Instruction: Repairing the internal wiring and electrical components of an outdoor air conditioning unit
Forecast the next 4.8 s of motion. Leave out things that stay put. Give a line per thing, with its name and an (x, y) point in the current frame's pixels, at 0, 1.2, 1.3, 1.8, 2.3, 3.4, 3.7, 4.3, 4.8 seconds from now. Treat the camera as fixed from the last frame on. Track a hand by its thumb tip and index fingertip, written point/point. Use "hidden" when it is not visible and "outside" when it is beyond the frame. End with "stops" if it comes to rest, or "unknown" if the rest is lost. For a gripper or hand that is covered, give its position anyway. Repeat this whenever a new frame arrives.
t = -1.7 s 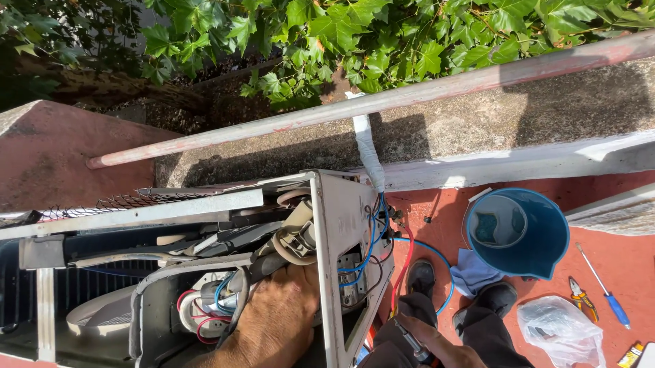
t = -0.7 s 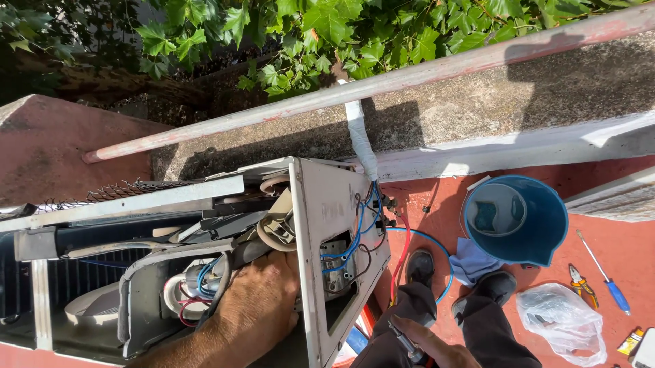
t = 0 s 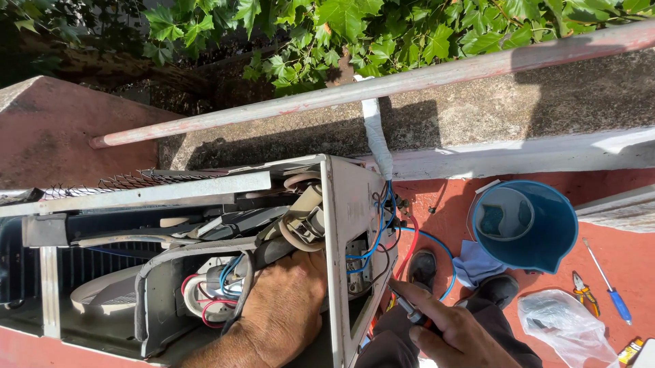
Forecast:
black and orange screwdriver: (418, 316) (371, 269) (371, 269) (369, 268) (366, 268) (377, 261) (386, 257) (395, 253) (390, 253)
left hand: (300, 299)/(314, 260) (311, 292)/(321, 268) (312, 293)/(321, 266) (310, 292)/(314, 289) (315, 286)/(318, 281) (339, 284)/(354, 265) (341, 287)/(352, 260) (335, 279)/(342, 275) (328, 280)/(334, 276)
right hand: (418, 331)/(396, 283) (401, 278)/(378, 287) (392, 281)/(388, 293) (369, 273)/(374, 268) (363, 267)/(368, 258) (401, 273)/(386, 264) (432, 270)/(390, 258) (418, 268)/(412, 270) (428, 268)/(407, 257)

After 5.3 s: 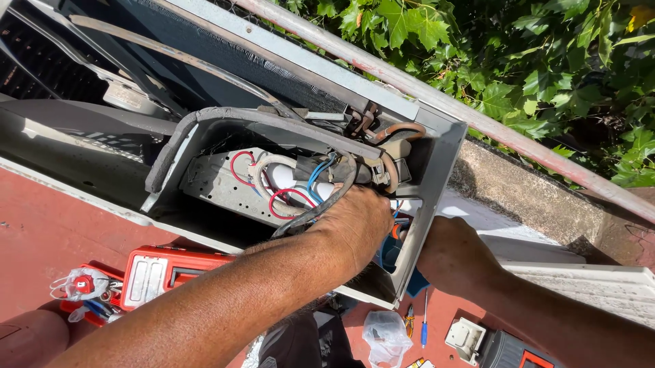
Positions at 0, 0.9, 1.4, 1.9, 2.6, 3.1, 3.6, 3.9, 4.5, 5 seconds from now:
black and orange screwdriver: (399, 232) (401, 232) (401, 238) (398, 230) (396, 235) (391, 238) (400, 233) (396, 238) (396, 236) (386, 236)
left hand: (360, 228)/(364, 226) (364, 247)/(367, 231) (351, 246)/(364, 249) (349, 236)/(358, 233) (350, 230)/(355, 229) (353, 241)/(359, 242) (353, 242)/(359, 242) (354, 237)/(360, 235) (354, 226)/(358, 232) (356, 227)/(361, 232)
right hand: (428, 252)/(429, 253) (417, 243)/(423, 254) (416, 248)/(412, 256) (413, 248)/(415, 242) (434, 261)/(424, 259) (417, 263)/(402, 247) (400, 250)/(397, 252) (432, 260)/(426, 262) (389, 252)/(399, 260) (398, 252)/(399, 234)

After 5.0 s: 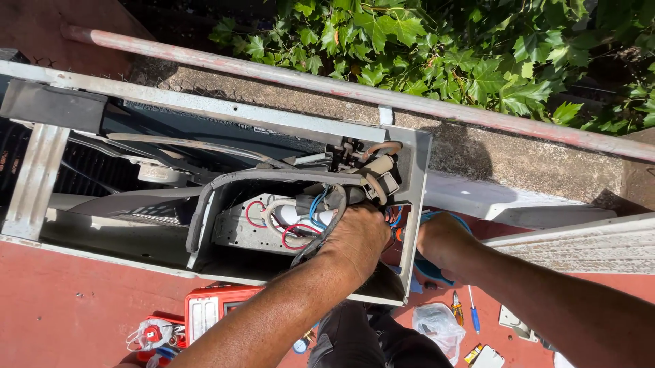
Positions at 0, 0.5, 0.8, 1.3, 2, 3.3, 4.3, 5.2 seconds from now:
black and orange screwdriver: (400, 234) (421, 246) (459, 270) (482, 294) (481, 322) (472, 310) (421, 237) (400, 240)
left hand: (360, 236)/(365, 240) (361, 250)/(368, 234) (376, 245)/(389, 217) (464, 277)/(472, 264) (469, 279)/(462, 252) (441, 280)/(442, 274) (422, 256)/(416, 244) (417, 273)/(405, 259)
right hand: (414, 246)/(412, 230) (417, 250)/(431, 266) (475, 283)/(464, 288) (516, 329)/(486, 292) (502, 348)/(492, 327) (474, 330)/(487, 309) (444, 250)/(425, 240) (422, 256)/(415, 248)

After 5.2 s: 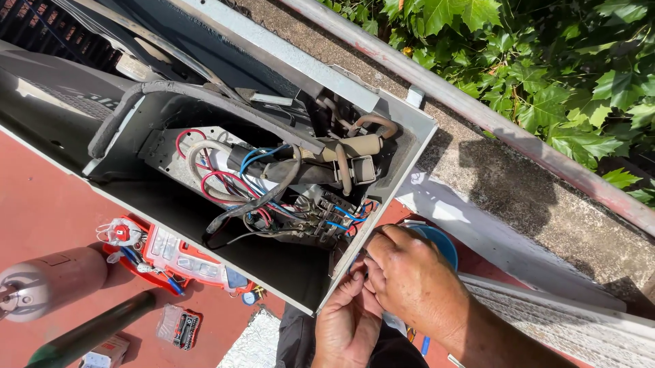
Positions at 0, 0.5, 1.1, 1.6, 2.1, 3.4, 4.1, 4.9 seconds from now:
black and orange screwdriver: (355, 235) (355, 237) (346, 243) (351, 245) (361, 247) (363, 246) (354, 250) (361, 242)
left hand: (363, 279)/(356, 258) (363, 281)/(361, 262) (354, 292)/(361, 276) (360, 309)/(364, 293) (309, 312)/(318, 299) (213, 237)/(226, 237) (211, 234)/(223, 231) (208, 229)/(222, 225)
right hand: (372, 263)/(369, 250) (369, 268)/(365, 246) (358, 268)/(360, 243) (383, 280)/(371, 274) (409, 276)/(385, 267) (378, 271)/(379, 286) (373, 284)/(357, 270) (381, 246)/(396, 266)

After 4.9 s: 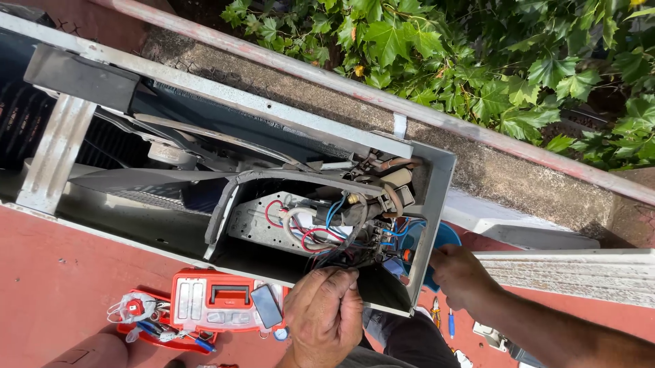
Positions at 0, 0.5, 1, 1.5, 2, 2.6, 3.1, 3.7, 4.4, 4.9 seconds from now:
black and orange screwdriver: (408, 256) (407, 257) (406, 255) (407, 257) (403, 257) (403, 258) (399, 257) (400, 263) (417, 272) (446, 312)
left hand: (346, 279)/(354, 274) (347, 280)/(354, 274) (347, 278)/(354, 272) (350, 280)/(357, 273) (346, 279)/(356, 273) (346, 280)/(355, 272) (347, 277)/(356, 271) (350, 282)/(358, 275) (357, 285)/(365, 280) (384, 287)/(402, 266)
right hand: (424, 255)/(442, 267) (421, 262)/(432, 272) (447, 291)/(425, 276) (421, 272)/(416, 254) (437, 272)/(414, 257) (408, 271)/(405, 273) (426, 274)/(411, 266) (401, 277)/(414, 271) (410, 280)/(427, 270) (452, 332)/(456, 330)

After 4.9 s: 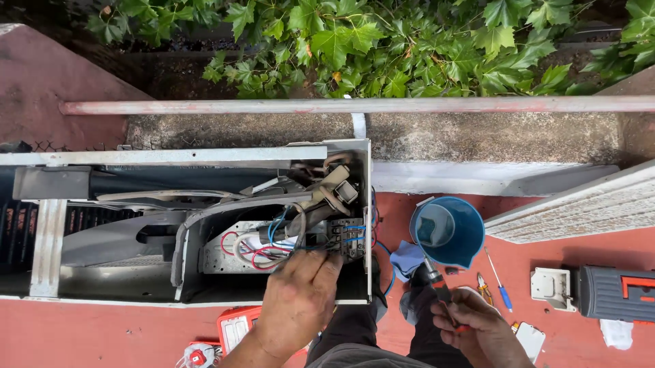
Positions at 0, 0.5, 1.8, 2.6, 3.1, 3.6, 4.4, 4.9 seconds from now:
black and orange screwdriver: (439, 286) (419, 332) (444, 299) (458, 299) (436, 314) (430, 325) (472, 299) (463, 284)
left hand: (330, 280)/(341, 256) (336, 245)/(359, 215) (341, 243)/(348, 229) (355, 234)/(355, 220) (443, 298)/(451, 276) (444, 312)/(440, 300) (320, 325)/(320, 314) (217, 283)/(212, 269)
right hand: (449, 305)/(454, 302) (425, 352)/(418, 330) (453, 321)/(428, 285) (467, 301)/(450, 301) (434, 326)/(426, 300) (432, 335)/(428, 316) (477, 318)/(468, 288) (420, 276)/(423, 279)

